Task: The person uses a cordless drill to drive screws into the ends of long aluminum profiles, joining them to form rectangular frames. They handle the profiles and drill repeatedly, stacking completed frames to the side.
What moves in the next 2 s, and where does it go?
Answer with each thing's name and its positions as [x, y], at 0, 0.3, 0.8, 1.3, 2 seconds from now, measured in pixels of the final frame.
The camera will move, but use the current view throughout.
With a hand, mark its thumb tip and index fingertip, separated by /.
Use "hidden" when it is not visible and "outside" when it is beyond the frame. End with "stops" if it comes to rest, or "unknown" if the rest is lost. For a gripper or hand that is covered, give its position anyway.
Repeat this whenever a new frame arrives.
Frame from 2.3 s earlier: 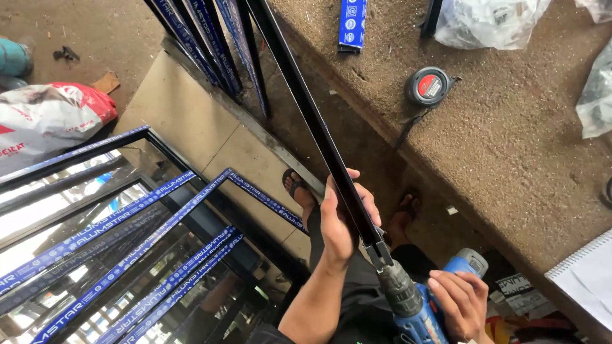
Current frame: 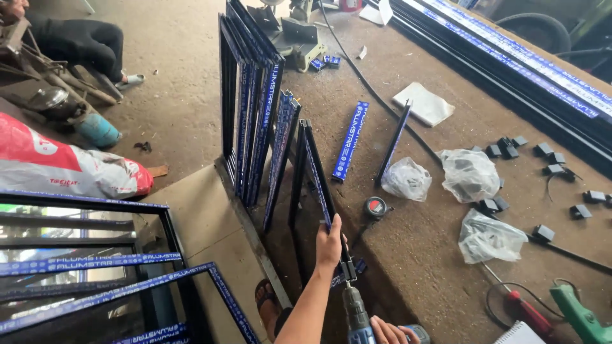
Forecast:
blue cordless drill: [361, 327] [383, 343] outside [462, 286] [427, 263]
black aluminum frame with blue tape: [315, 180] [325, 190] [301, 234] [246, 215] [149, 161]
left hand: [338, 215]/[340, 228] [346, 227]/[354, 240] [302, 221]/[316, 241] [264, 246]/[266, 232] [185, 175]/[189, 176]
right hand: [381, 337]/[375, 316] outside/[397, 334] outside [453, 309]/[472, 284] [239, 244]/[253, 195]

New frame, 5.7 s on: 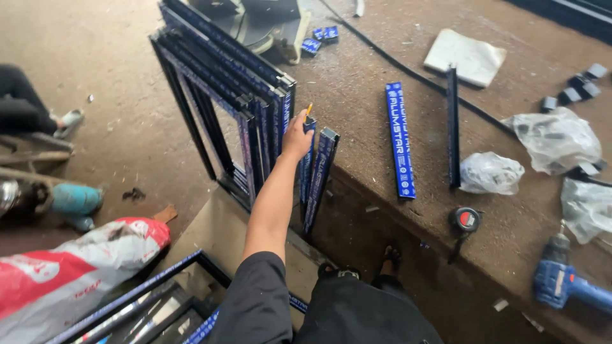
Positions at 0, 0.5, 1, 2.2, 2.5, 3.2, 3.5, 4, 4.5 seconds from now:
long aluminum profile with blue tape: [320, 180] [325, 189] [327, 215] [430, 287] [452, 277] [463, 280] [452, 283] [452, 298] [471, 302]
short aluminum profile with blue tape: [401, 140] [401, 140] [401, 140] [442, 158] [475, 176] [463, 191] [439, 200] [439, 220] [441, 232]
left hand: [313, 132]/[305, 108] [344, 158]/[341, 135] [344, 223]/[335, 210] [458, 308]/[462, 298] [471, 304]/[485, 289] [477, 302]/[490, 288] [466, 288]/[483, 281] [480, 294]/[487, 284] [491, 299]/[494, 297]

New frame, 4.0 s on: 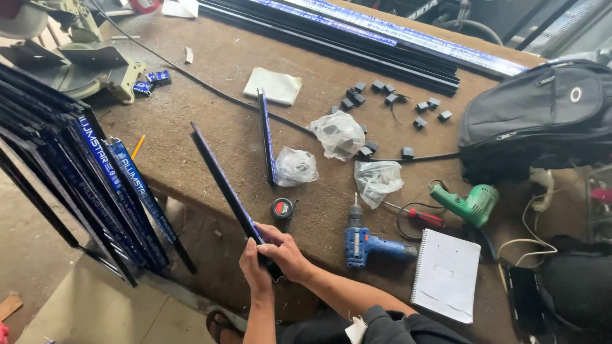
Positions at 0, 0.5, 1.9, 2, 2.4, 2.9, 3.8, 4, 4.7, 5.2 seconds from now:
long aluminum profile with blue tape: [274, 272] [281, 272] [256, 275] [253, 275] [234, 258] [239, 242] [262, 234] [272, 225] [259, 258] [260, 264]
short aluminum profile with blue tape: [229, 194] [235, 205] [211, 207] [212, 206] [208, 188] [212, 178] [199, 191] [205, 186] [230, 178] [230, 187]
small black corner connector: hidden hidden [365, 153] [365, 153] [365, 153] [365, 153] [360, 149] [314, 194] [297, 226] [297, 236]
left hand: [251, 242]/[265, 236] [260, 244]/[266, 242] [231, 249]/[244, 246] [229, 248]/[241, 244] [209, 232]/[226, 229] [215, 214]/[233, 212] [229, 212]/[248, 211] [242, 202]/[256, 204] [268, 207]/[275, 213] [271, 221]/[277, 226]
right hand: [259, 247]/[252, 225] [261, 255]/[257, 232] [244, 259]/[247, 237] [239, 254]/[244, 234] [245, 237]/[250, 223] [331, 233]/[331, 230] [361, 152]/[363, 145] [320, 193]/[315, 183] [293, 232]/[292, 221] [296, 241]/[297, 230]

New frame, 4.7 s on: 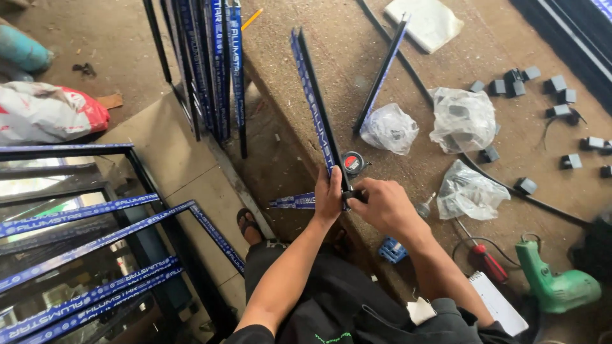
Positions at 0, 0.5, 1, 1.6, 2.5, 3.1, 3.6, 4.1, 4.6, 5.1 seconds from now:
long aluminum profile with blue tape: [304, 201] [301, 203] [299, 206] [294, 199] [307, 196] [309, 201] [306, 200] [301, 196] [289, 189] [288, 196]
short aluminum profile with blue tape: [318, 105] [313, 113] [318, 117] [311, 109] [274, 102] [295, 105] [292, 105] [279, 99] [280, 94] [302, 101]
small black corner connector: [356, 196] [350, 206] [350, 209] [331, 192] [297, 177] [308, 180] [304, 173] [304, 161] [302, 158] [292, 168]
small screw: hidden hidden hidden hidden hidden hidden [485, 186] [318, 184] [297, 171] hidden
left hand: [340, 164]/[342, 171] [334, 175]/[336, 181] [337, 175]/[340, 183] [324, 163]/[327, 164] [287, 148]/[299, 152] [301, 153]/[311, 156] [298, 146]/[307, 152] [296, 134]/[302, 143] [297, 130]/[301, 141] [296, 140]/[305, 147]
right hand: [349, 200]/[354, 189] [347, 212]/[353, 200] [348, 216]/[354, 203] [326, 198]/[336, 184] [469, 189]/[471, 193] [466, 188]/[474, 189] [479, 188]/[481, 185] [317, 190]/[324, 184] [295, 175]/[303, 172] [287, 182]/[297, 179]

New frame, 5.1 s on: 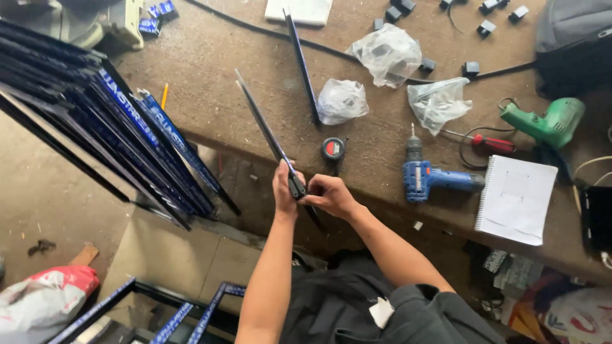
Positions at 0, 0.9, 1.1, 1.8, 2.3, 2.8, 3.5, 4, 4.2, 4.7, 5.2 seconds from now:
blue cordless drill: [426, 179] [421, 175] [425, 187] [452, 258] [453, 250] [473, 274] [477, 292] [480, 297] [476, 293] [471, 292] [471, 286]
long aluminum profile with blue tape: [312, 212] [352, 226] [361, 231] [380, 248] [374, 236] [420, 252] [365, 239] [359, 238] [359, 238] [357, 240] [351, 246]
short aluminum profile with blue tape: [266, 129] [270, 162] [274, 161] [265, 181] [264, 174] [293, 178] [307, 185] [317, 189] [317, 183] [310, 177] [311, 167]
small black corner connector: [297, 187] [316, 203] [318, 199] [333, 203] [341, 202] [419, 242] [437, 264] [448, 270] [438, 262] [431, 256] [422, 242]
left hand: [284, 162]/[295, 163] [291, 180]/[302, 183] [292, 177]/[309, 182] [301, 185]/[322, 196] [306, 184]/[323, 188] [373, 218]/[379, 210] [395, 238]/[399, 231] [399, 252]/[409, 234] [399, 237]/[402, 230] [393, 231]/[397, 232] [378, 206]/[384, 210]
right hand: [302, 201]/[309, 193] [431, 192]/[429, 160] [438, 207]/[431, 170] [433, 268]/[425, 223] [435, 263]/[426, 217] [472, 272]/[460, 254] [479, 279]/[465, 271] [477, 278]/[466, 270] [476, 275]/[463, 267] [468, 274]/[461, 265] [473, 267]/[456, 258]

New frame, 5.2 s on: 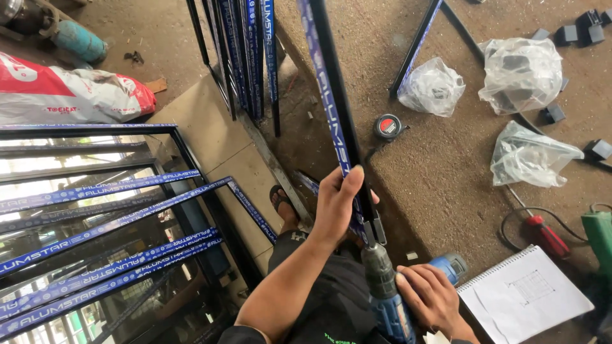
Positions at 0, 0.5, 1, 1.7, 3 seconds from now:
blue cordless drill: [390, 304] [390, 294] [387, 288] [391, 285] [396, 263]
long aluminum profile with blue tape: [316, 189] [316, 195] [314, 192] [312, 196] [326, 197]
short aluminum profile with blue tape: [333, 100] [321, 92] [320, 90] [330, 85] [339, 83]
small black corner connector: [374, 231] [367, 218] [368, 212] [376, 208] [375, 194]
left hand: [361, 173]/[367, 186] [355, 158]/[359, 172] [354, 155]/[356, 166] [364, 153]/[365, 163] [373, 145]/[372, 156]
right hand: [407, 294]/[399, 276] [407, 282]/[397, 264] [405, 277]/[395, 258] [414, 273]/[398, 252] [421, 266]/[398, 242]

